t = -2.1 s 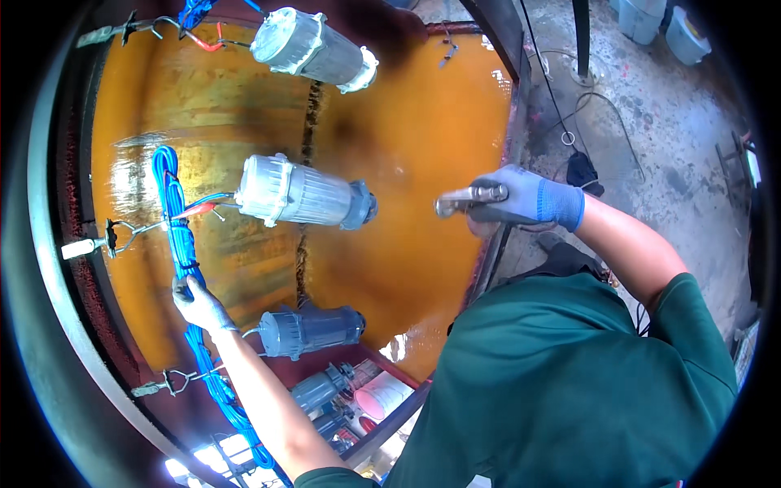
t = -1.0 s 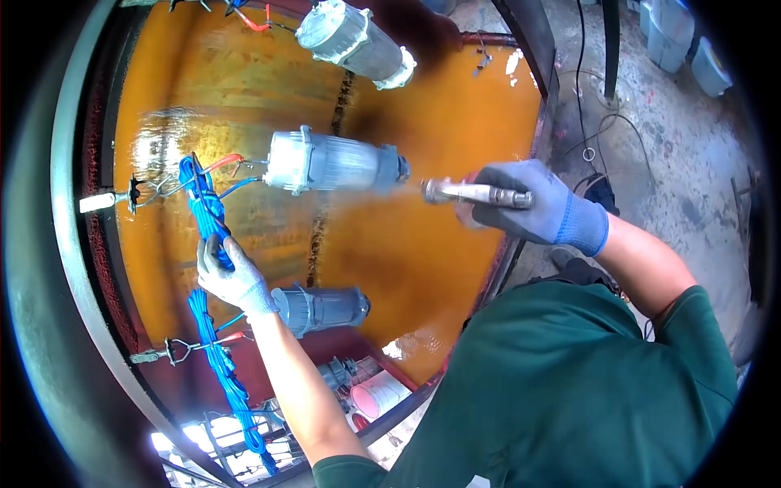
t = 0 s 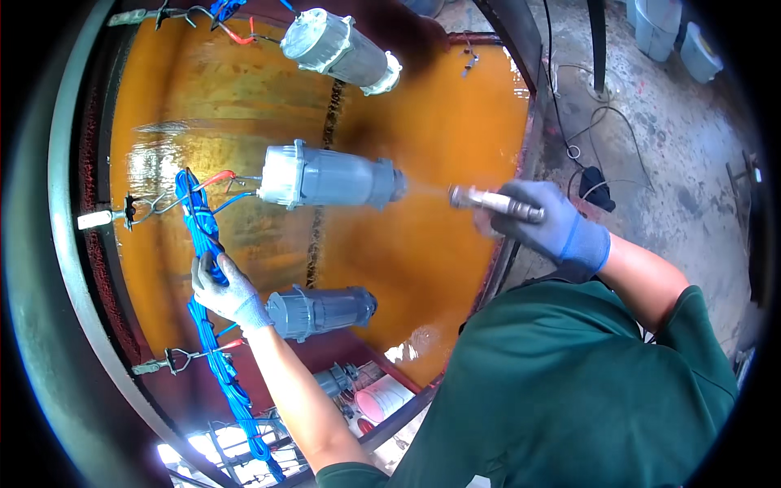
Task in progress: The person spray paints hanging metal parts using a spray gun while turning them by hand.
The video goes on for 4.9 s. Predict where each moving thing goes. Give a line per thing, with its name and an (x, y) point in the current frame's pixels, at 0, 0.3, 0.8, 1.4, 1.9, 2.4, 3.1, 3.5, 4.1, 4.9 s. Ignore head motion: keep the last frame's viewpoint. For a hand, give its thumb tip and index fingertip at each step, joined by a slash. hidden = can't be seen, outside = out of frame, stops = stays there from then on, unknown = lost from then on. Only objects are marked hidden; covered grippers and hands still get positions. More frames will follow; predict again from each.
metal spray gun: (492, 204) (495, 220) (500, 174) (497, 198) (490, 166) (475, 182) (502, 200) (515, 183) (485, 179) (504, 223)
grey metal pump: (330, 177) (330, 172) (325, 178) (331, 191) (330, 184) (321, 180) (329, 192) (326, 197) (319, 196) (329, 204)
coiled blue pump cable: (199, 222) (200, 221) (196, 208) (196, 190) (193, 191) (192, 187) (191, 175) (192, 170) (202, 135) (195, 146)
left hand: (220, 257)/(208, 255) (219, 257)/(207, 255) (209, 261)/(202, 257) (201, 253)/(199, 254) (203, 248)/(200, 252) (206, 243)/(203, 255) (204, 236)/(202, 234) (202, 239)/(191, 228) (196, 150)/(175, 139) (186, 136)/(176, 125)
right hand: (494, 232)/(496, 218) (500, 239)/(504, 230) (494, 196)/(495, 192) (500, 218)/(498, 209) (491, 195)/(495, 187) (477, 201)/(480, 194) (505, 220)/(503, 217) (512, 202)/(505, 196) (482, 206)/(478, 197) (505, 234)/(501, 225)

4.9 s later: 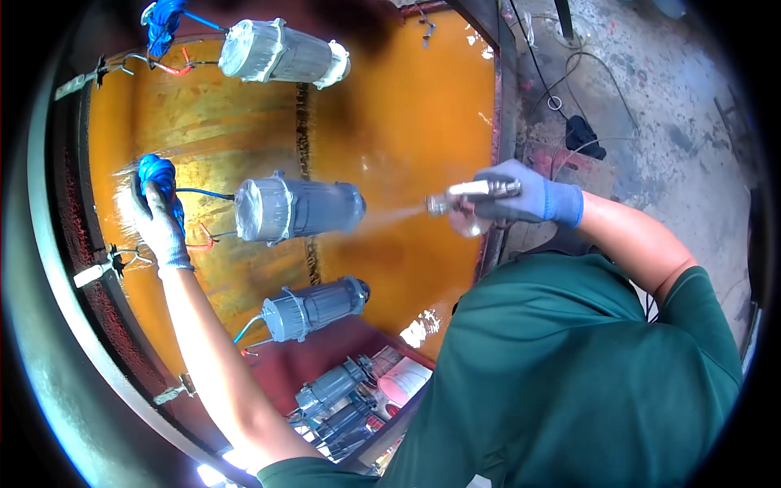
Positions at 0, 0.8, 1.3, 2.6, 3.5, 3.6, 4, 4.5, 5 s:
metal spray gun: (471, 196) (458, 172) (463, 195) (455, 180) (430, 182) (423, 145) (460, 155) (477, 177) (466, 185)
grey metal pump: (297, 209) (283, 207) (286, 203) (285, 196) (288, 187) stops
coiled blue pump cable: (159, 185) (167, 202) (167, 216) (175, 222) (175, 225) (177, 219) (174, 224) stops
left hand: (148, 180)/(139, 170) (158, 217)/(148, 197) (151, 254)/(145, 230) (176, 308)/(169, 288) (190, 300)/(176, 292) (195, 291)/(174, 283) (201, 279)/(173, 268) stops
right hand: (473, 208)/(469, 198) (455, 189)/(458, 184) (471, 210)/(468, 196) (461, 194)/(463, 186) (439, 195)/(441, 179) (432, 177)/(436, 163) (467, 176)/(473, 163) (488, 188)/(488, 169) (479, 198)/(480, 178)

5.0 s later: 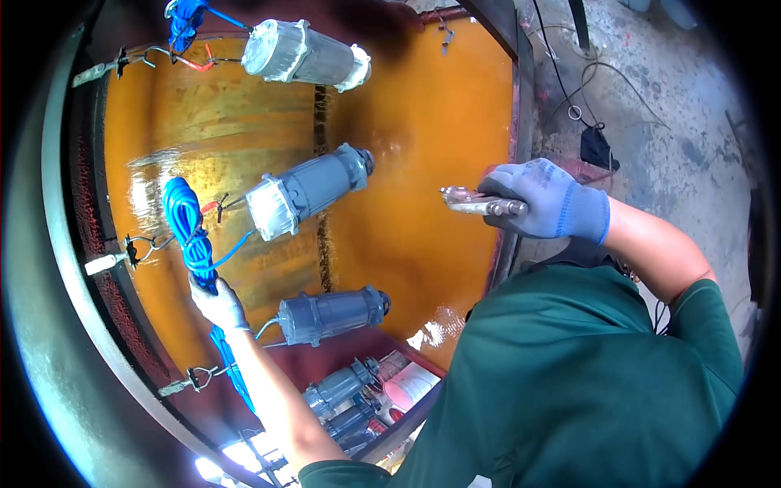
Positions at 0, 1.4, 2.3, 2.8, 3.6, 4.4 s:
metal spray gun: (481, 204) (426, 203) (471, 193) (392, 208) (376, 124) (264, 137)
grey metal pump: (307, 190) (309, 193) (306, 191) (275, 213) (257, 254) (257, 254)
coiled blue pump cable: (189, 232) (202, 268) (192, 261) (157, 265) (141, 277) (141, 277)
left hand: (216, 282)/(190, 272) (188, 285)/(183, 269) (199, 299)/(193, 282) (214, 289)/(207, 284) (490, 341)/(490, 341) (488, 333)/(487, 331)
right hand: (492, 217)/(495, 197) (434, 216)/(443, 203) (480, 203)/(484, 193) (407, 224)/(403, 202) (395, 149)/(399, 135) (271, 135)/(255, 121)

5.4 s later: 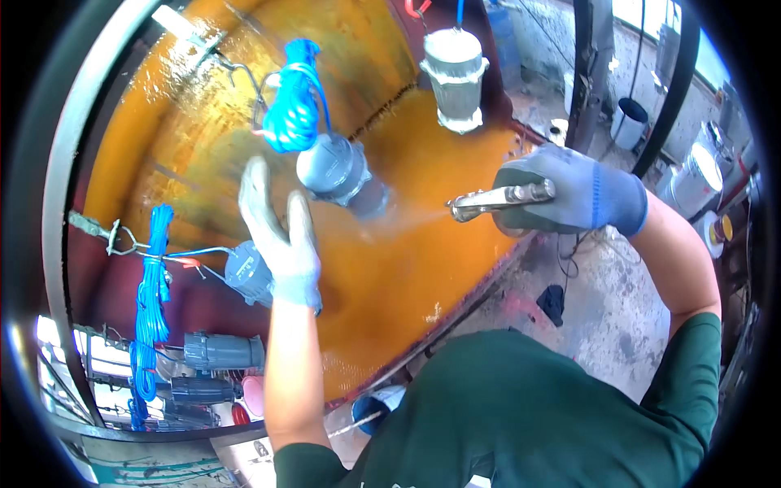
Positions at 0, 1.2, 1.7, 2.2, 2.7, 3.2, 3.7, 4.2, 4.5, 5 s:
metal spray gun: (498, 200) (509, 199) (509, 152) (497, 152) (454, 77) (388, 20) (385, 29) (445, 28) (514, 140) (518, 159)
grey metal pump: (343, 177) (359, 171) (364, 171) (376, 168) (349, 164) (347, 165) (363, 158) (371, 172) (369, 176) (365, 171)
coiled blue pump cable: (293, 100) (284, 102) (281, 107) (257, 127) (245, 129) (248, 118) (264, 92) (290, 72) (290, 73) (266, 95)
left hand: (300, 200)/(265, 167) (231, 179)/(209, 171) (227, 172)/(195, 160) (271, 137)/(261, 111) (248, 160)/(250, 143) (237, 174)/(245, 153) (227, 155)/(234, 136) (235, 133)/(245, 116) (230, 133)/(241, 117) (224, 152)/(229, 140)
right hand: (515, 215)/(515, 202) (519, 228)/(522, 211) (514, 181)/(515, 156) (506, 166)/(505, 141) (457, 105)/(468, 94) (405, 36)/(398, 29) (389, 39)/(401, 27) (448, 57)/(444, 42) (522, 159)/(515, 135) (523, 186)/(510, 166)

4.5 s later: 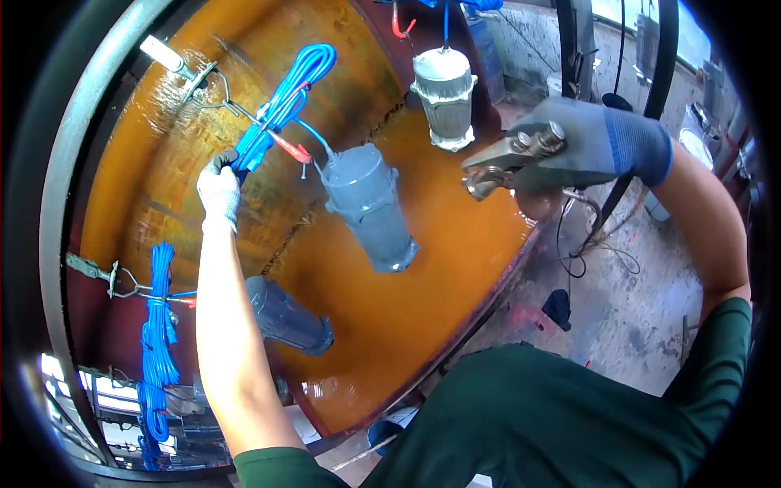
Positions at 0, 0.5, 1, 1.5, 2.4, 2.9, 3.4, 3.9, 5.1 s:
metal spray gun: (512, 161) (518, 179) (469, 120) (436, 151) (383, 124) (425, 197) (370, 173) (437, 184) (441, 126)
grey metal pump: (369, 206) (369, 199) (365, 189) (342, 206) (354, 193) (339, 198) (335, 218) (354, 210) (354, 210)
coiled blue pump cable: (282, 107) (259, 133) (236, 181) (233, 198) (270, 148) (248, 174) (250, 180) (242, 165) (242, 165)
left hand: (227, 171)/(236, 154) (222, 190)/(227, 178) (251, 185)/(250, 174) (239, 177)/(209, 145) (220, 198)/(215, 183) (247, 198)/(237, 177) (273, 175)/(267, 146) (328, 308)/(336, 291) (417, 410)/(420, 413)
right hand: (522, 179)/(513, 155) (525, 205)/(509, 187) (472, 142)/(469, 131) (438, 169)/(434, 148) (391, 180)/(383, 141) (428, 205)/(415, 177) (388, 215)/(373, 184) (446, 208)/(444, 173) (460, 167)/(448, 148)

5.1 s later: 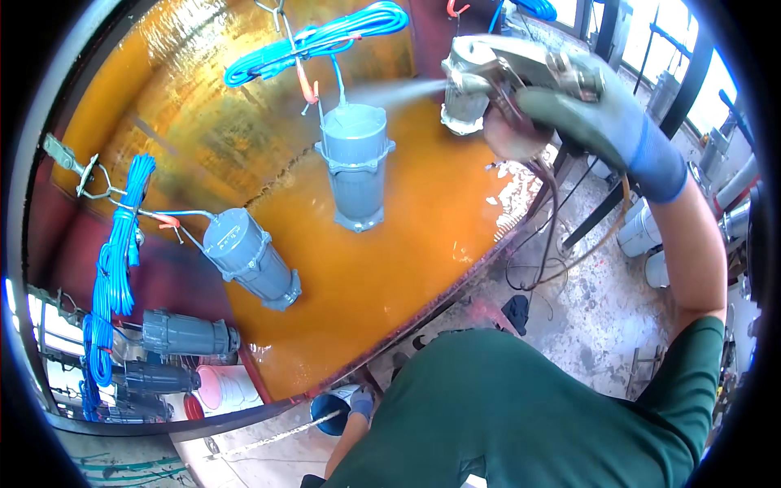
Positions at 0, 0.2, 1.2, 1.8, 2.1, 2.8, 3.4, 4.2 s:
metal spray gun: (512, 83) (473, 109) (533, 182) (516, 224) (514, 212) (496, 218) (509, 221) (516, 296)
grey metal pump: (355, 165) (355, 165) (355, 165) (361, 161) (376, 147) stops
coiled blue pump cable: (315, 44) (315, 44) (315, 44) (282, 55) (271, 68) (316, 55) stops
left hand: (370, 390)/(372, 393) (370, 403)/(374, 405) (288, 249)/(275, 231) (206, 123)/(197, 114) (229, 147)/(219, 128) (266, 230)/(263, 210) (264, 177)/(262, 145) (376, 447)/(375, 444)
right hand: (523, 119)/(508, 104) (479, 128)/(473, 102) (531, 212)/(529, 197) (518, 243)/(511, 215) (517, 229)/(512, 211) (495, 240)/(494, 227) (504, 240)/(501, 228) (512, 303)/(507, 295)

